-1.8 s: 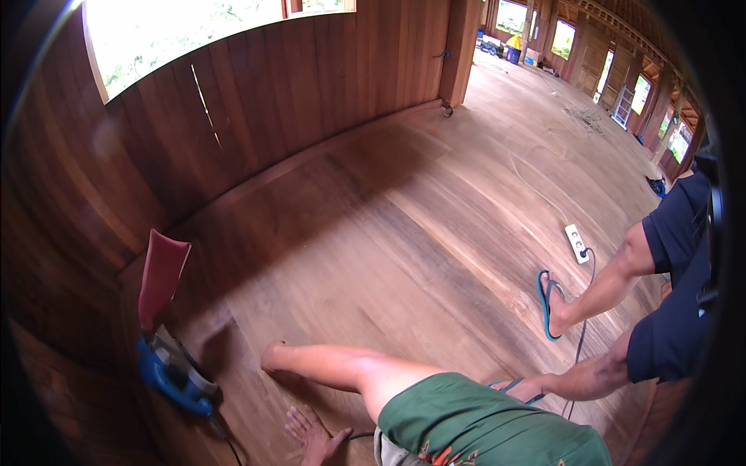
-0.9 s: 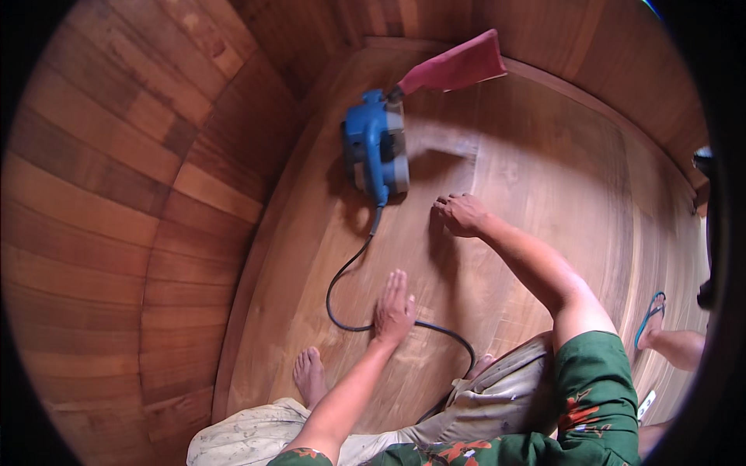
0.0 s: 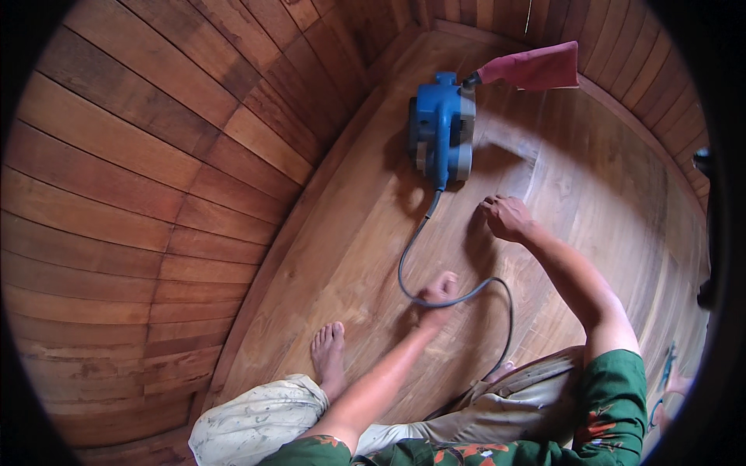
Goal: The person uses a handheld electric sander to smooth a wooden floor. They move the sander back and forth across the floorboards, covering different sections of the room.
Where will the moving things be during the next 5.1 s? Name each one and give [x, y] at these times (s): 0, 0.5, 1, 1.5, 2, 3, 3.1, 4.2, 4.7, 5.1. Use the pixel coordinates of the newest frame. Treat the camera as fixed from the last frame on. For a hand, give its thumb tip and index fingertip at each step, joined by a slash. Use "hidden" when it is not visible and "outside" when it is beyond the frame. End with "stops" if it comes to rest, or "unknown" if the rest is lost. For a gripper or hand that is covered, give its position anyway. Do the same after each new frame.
blue belt sander with pink dust bag: [443, 129] [443, 129] [443, 129] [443, 129] [443, 129] [429, 104] [422, 105] [433, 104] [432, 114] [433, 115]
left hand: [453, 277]/[454, 281] [371, 264]/[349, 249] [367, 268]/[348, 256] [371, 268]/[352, 257] [399, 253]/[402, 221] [334, 304]/[345, 277] [333, 305]/[344, 278] [357, 320]/[369, 292] [357, 330]/[368, 304] [355, 333]/[366, 308]
right hand: [491, 215]/[489, 212] [493, 221]/[489, 215] [492, 218]/[488, 214] [491, 217]/[487, 214] [487, 217]/[481, 215] [461, 142]/[462, 148] [460, 143]/[462, 151] [455, 137]/[456, 150] [457, 124]/[457, 133] [459, 120]/[460, 127]

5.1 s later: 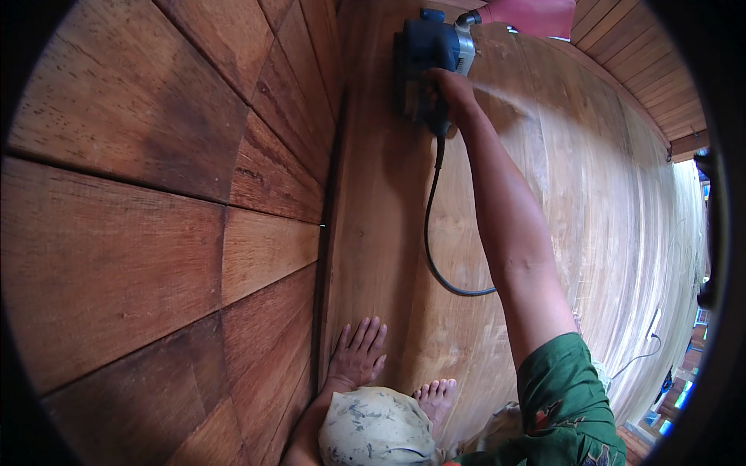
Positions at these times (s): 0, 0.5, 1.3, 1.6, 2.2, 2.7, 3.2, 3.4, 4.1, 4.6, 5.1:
blue belt sander with pink dust bag: [431, 64] [437, 112] [434, 105] [429, 55] [430, 95] [434, 199] [428, 72] [426, 55] [434, 176] [415, 89] [394, 60]
right hand: [425, 72]/[428, 80] [424, 133]/[426, 144] [422, 131]/[427, 142] [420, 65]/[424, 77] [418, 132]/[422, 144] [408, 259]/[417, 270] [420, 87]/[424, 100] [418, 66]/[422, 78] [413, 236]/[422, 249] [401, 113]/[406, 126] [383, 76]/[388, 89]

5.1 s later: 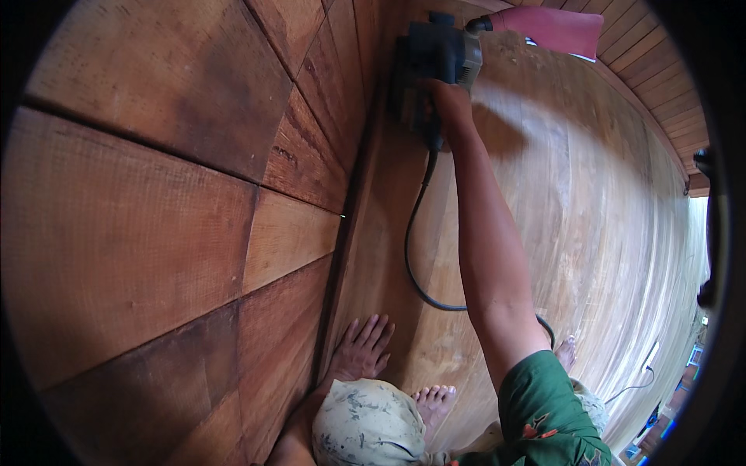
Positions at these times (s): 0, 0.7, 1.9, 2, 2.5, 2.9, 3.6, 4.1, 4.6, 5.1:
blue belt sander with pink dust bag: [435, 68] [424, 144] [442, 64] [446, 73] [463, 159] [468, 140] [490, 51] [527, 94] [535, 185] [547, 171]
right hand: [421, 82]/[425, 96] [398, 188]/[405, 201] [433, 83]/[433, 95] [437, 93]/[438, 106] [442, 205]/[448, 221] [448, 179]/[450, 193] [482, 58]/[486, 66] [514, 107]/[516, 119] [518, 224]/[519, 239] [529, 203]/[532, 216]

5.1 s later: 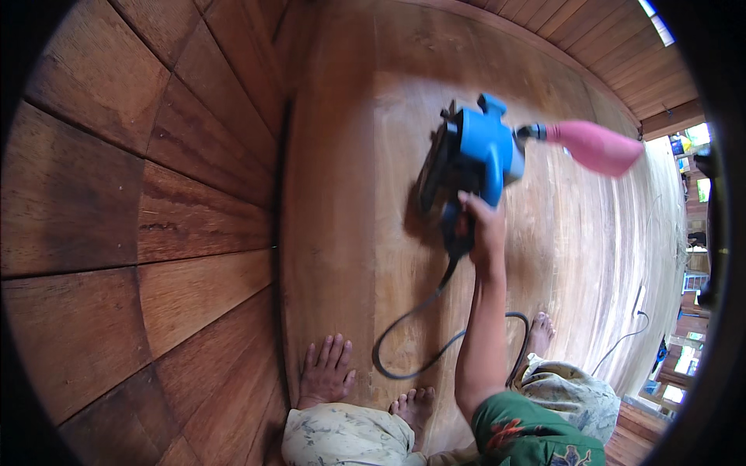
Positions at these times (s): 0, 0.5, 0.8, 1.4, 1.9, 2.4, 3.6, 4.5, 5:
blue belt sander with pink dust bag: [476, 157] [457, 61] [451, 71] [458, 182] [445, 121] [414, 39] [401, 97] [377, 90] [379, 45]
right hand: [461, 194]/[468, 207] [450, 67]/[448, 71] [444, 82]/[448, 94] [440, 234]/[450, 248] [434, 155]/[438, 169] [403, 47]/[404, 53] [388, 132]/[395, 144] [367, 122]/[373, 135] [373, 60]/[378, 71]

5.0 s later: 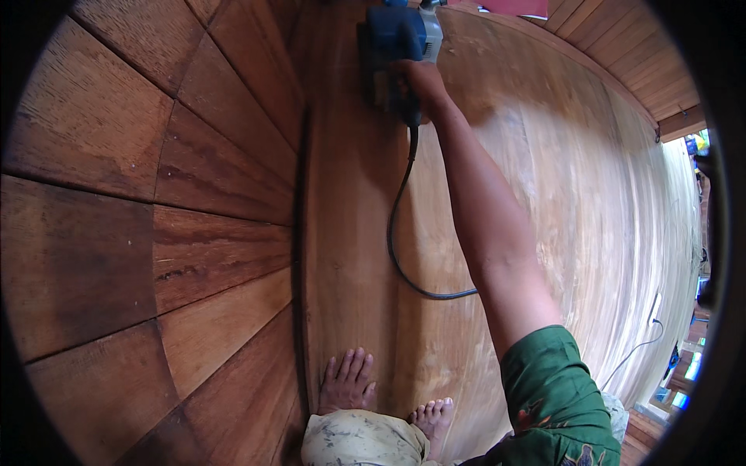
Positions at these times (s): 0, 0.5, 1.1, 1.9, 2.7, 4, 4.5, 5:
blue belt sander with pink dust bag: [399, 49] [416, 84] [432, 232] [432, 58] [489, 112] [472, 124] [486, 130] [481, 132]
left hand: [373, 387]/[370, 358] [371, 385]/[367, 356] [371, 385]/[368, 357] [367, 387]/[363, 359] [354, 347]/[349, 317] [355, 302]/[360, 281] [345, 301]/[344, 276] [354, 292]/[354, 268]
right hand: [393, 65]/[399, 76] [407, 115]/[411, 126] [415, 293]/[424, 297] [424, 68]/[428, 78] [477, 132]/[475, 135] [456, 148]/[459, 145] [471, 156]/[470, 158] [470, 156]/[461, 151]

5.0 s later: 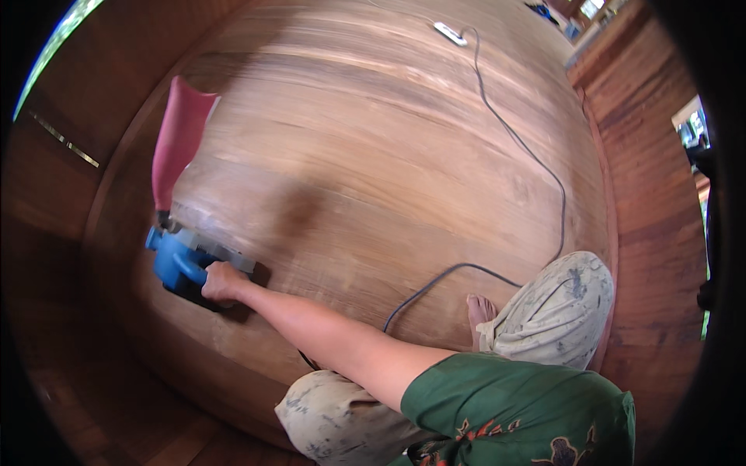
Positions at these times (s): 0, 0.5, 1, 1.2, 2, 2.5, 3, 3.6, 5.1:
left hand: [309, 404]/[288, 399] [352, 363]/[355, 354] [252, 345]/[263, 340] [206, 316]/[215, 302] [231, 281]/[225, 273] [226, 285]/[224, 278] [219, 270]/[217, 277] [224, 270]/[221, 276] [246, 290]/[243, 295]
right hand: [212, 288]/[211, 287] [214, 287]/[210, 286] [228, 296]/[225, 291] [225, 299]/[228, 295] [226, 303]/[220, 291] [225, 307]/[221, 281] [344, 246]/[346, 224] [357, 255]/[359, 233] [213, 327]/[217, 314]

